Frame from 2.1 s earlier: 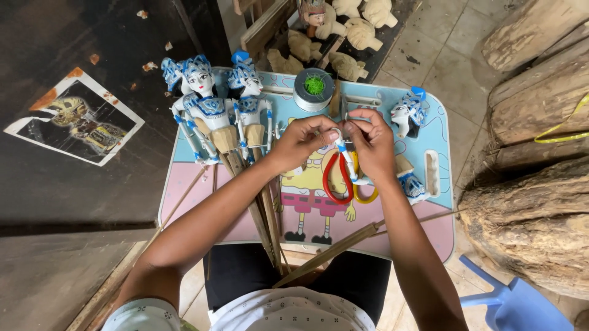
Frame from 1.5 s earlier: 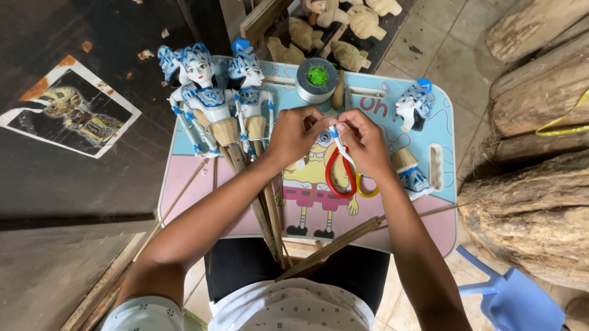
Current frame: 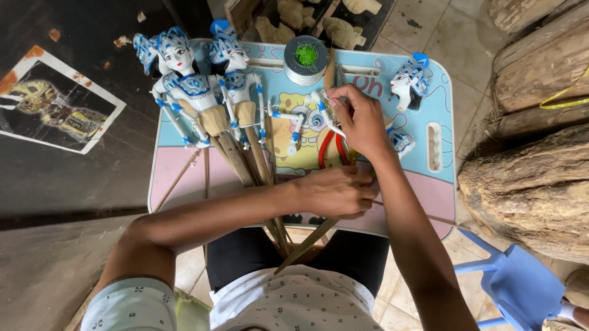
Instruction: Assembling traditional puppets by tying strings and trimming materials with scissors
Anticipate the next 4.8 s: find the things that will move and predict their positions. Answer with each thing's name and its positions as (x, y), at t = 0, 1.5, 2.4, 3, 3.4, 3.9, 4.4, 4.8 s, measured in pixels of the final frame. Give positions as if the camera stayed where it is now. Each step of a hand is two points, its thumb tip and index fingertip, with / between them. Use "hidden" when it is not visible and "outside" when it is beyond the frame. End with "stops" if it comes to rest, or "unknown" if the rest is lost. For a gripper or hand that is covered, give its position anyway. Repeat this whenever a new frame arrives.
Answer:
white and blue puppet arm: (324, 110) (357, 137) (334, 126) (346, 133) (341, 138) (348, 135) (349, 136) (331, 123)
thin wooden rod: (412, 212) (377, 157) (339, 123) (389, 72) (331, 117) (333, 140) (339, 156) (330, 175)
left hand: (366, 211)/(363, 204) (355, 109)/(358, 107) (312, 78)/(313, 75) (342, 103)/(339, 107) (336, 94)/(333, 79) (331, 113)/(335, 101) (344, 131)/(340, 117) (293, 69)/(299, 67)
right hand: (332, 97)/(329, 98) (367, 86)/(362, 88) (346, 101)/(343, 103) (370, 87)/(364, 91) (331, 121)/(324, 123) (349, 98)/(348, 94) (346, 103)/(344, 102) (335, 114)/(334, 111)

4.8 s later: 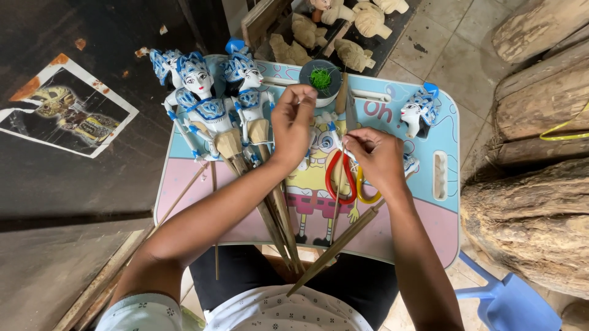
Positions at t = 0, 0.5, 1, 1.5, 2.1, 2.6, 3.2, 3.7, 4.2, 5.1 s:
white and blue puppet arm: (342, 147) (347, 146) (349, 146) (346, 144) (342, 146) (343, 147) (345, 148) (346, 149) (353, 155) (352, 154)
thin wooden rod: (338, 198) (336, 186) (335, 193) (335, 191) (334, 189) (334, 191) (335, 191) (335, 189) (335, 190) (335, 185)
white and blue puppet arm with rod: hidden hidden hidden hidden hidden hidden hidden (286, 177) (300, 168) (300, 175)
left hand: (309, 95)/(316, 93) (328, 136)/(328, 131) (334, 130)/(335, 123) (334, 101)/(338, 98) (287, 92)/(293, 89) (302, 98)/(304, 85) (315, 133)/(306, 136) (305, 145)/(299, 144) (313, 123)/(317, 126) (339, 110)/(341, 108)
right hand: (347, 139)/(346, 136) (342, 154)/(345, 146) (346, 143)/(349, 139) (346, 133)/(342, 129) (343, 134)/(338, 132) (345, 135)/(340, 134) (345, 135)/(339, 133) (346, 135)/(342, 131) (364, 124)/(357, 124) (351, 130)/(344, 125)

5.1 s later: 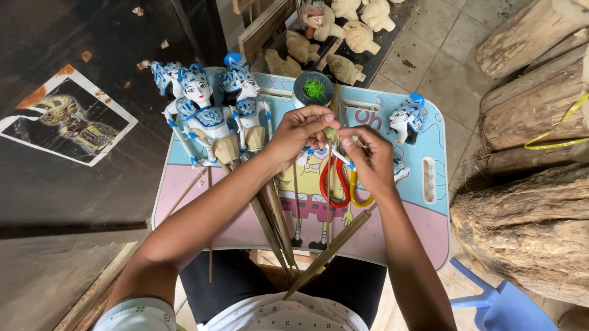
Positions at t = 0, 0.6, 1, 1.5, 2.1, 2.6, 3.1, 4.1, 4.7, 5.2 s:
white and blue puppet arm: (344, 159) (346, 160) (341, 158) (347, 162) (342, 159) (344, 162) (348, 161) (353, 166) (338, 128) (338, 130)
thin wooden rod: (329, 188) (329, 192) (329, 192) (329, 193) (328, 194) (328, 195) (328, 195) (329, 200) (320, 200) (321, 200)
left hand: (331, 118)/(334, 117) (334, 128)/(338, 123) (340, 136)/(344, 132) (340, 138)/(344, 134) (340, 126)/(342, 122) (343, 132)/(344, 125) (347, 142)/(350, 136) (347, 170)/(351, 163) (334, 138)/(342, 124) (332, 138)/(342, 128)
right hand: (342, 136)/(336, 132) (350, 131)/(344, 130) (343, 133)/(342, 122) (356, 130)/(352, 132) (348, 134)/(346, 135) (352, 129)/(351, 117) (355, 131)/(349, 130) (370, 127)/(366, 120) (362, 130)/(360, 126) (369, 129)/(368, 123)

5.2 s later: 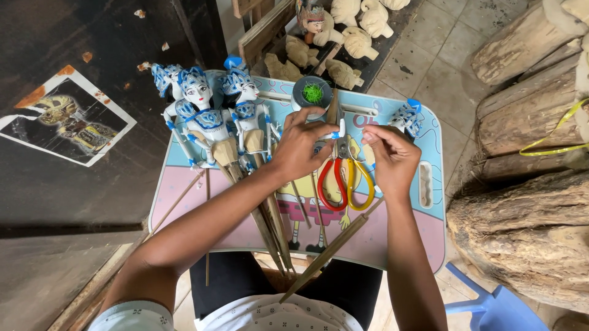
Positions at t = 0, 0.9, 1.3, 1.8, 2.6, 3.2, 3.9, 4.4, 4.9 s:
white and blue puppet arm: (335, 134) (336, 138) (335, 138) (326, 134) (331, 141) (336, 142) (340, 143) stops
left hand: (329, 142)/(339, 132) (332, 146)/(343, 137) (334, 144)/(340, 135) (336, 139)/(328, 142) (334, 142)/(335, 145) (336, 144)/(340, 143) (342, 150)/(350, 141) (342, 153)/(346, 143) (341, 155)/(344, 145)
right hand: (365, 133)/(364, 128) (348, 138)/(348, 137) (351, 134)/(348, 133) (347, 136)/(343, 139) (346, 143)/(342, 144) (345, 144)/(341, 145) (352, 138)/(352, 138) (351, 140)/(350, 141) (352, 144)/(350, 147)

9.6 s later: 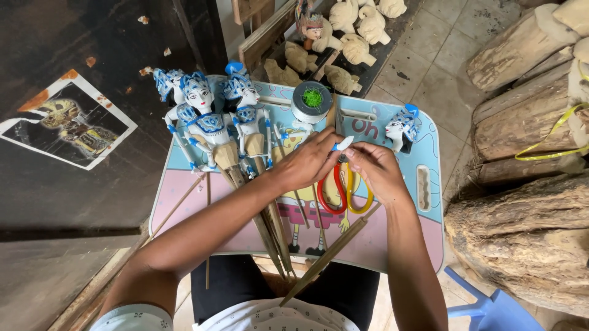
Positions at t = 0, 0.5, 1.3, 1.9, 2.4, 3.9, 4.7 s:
right hand: (346, 151)/(342, 153) (349, 148)/(346, 147) (354, 146)/(354, 147) (353, 145)/(347, 143) stops

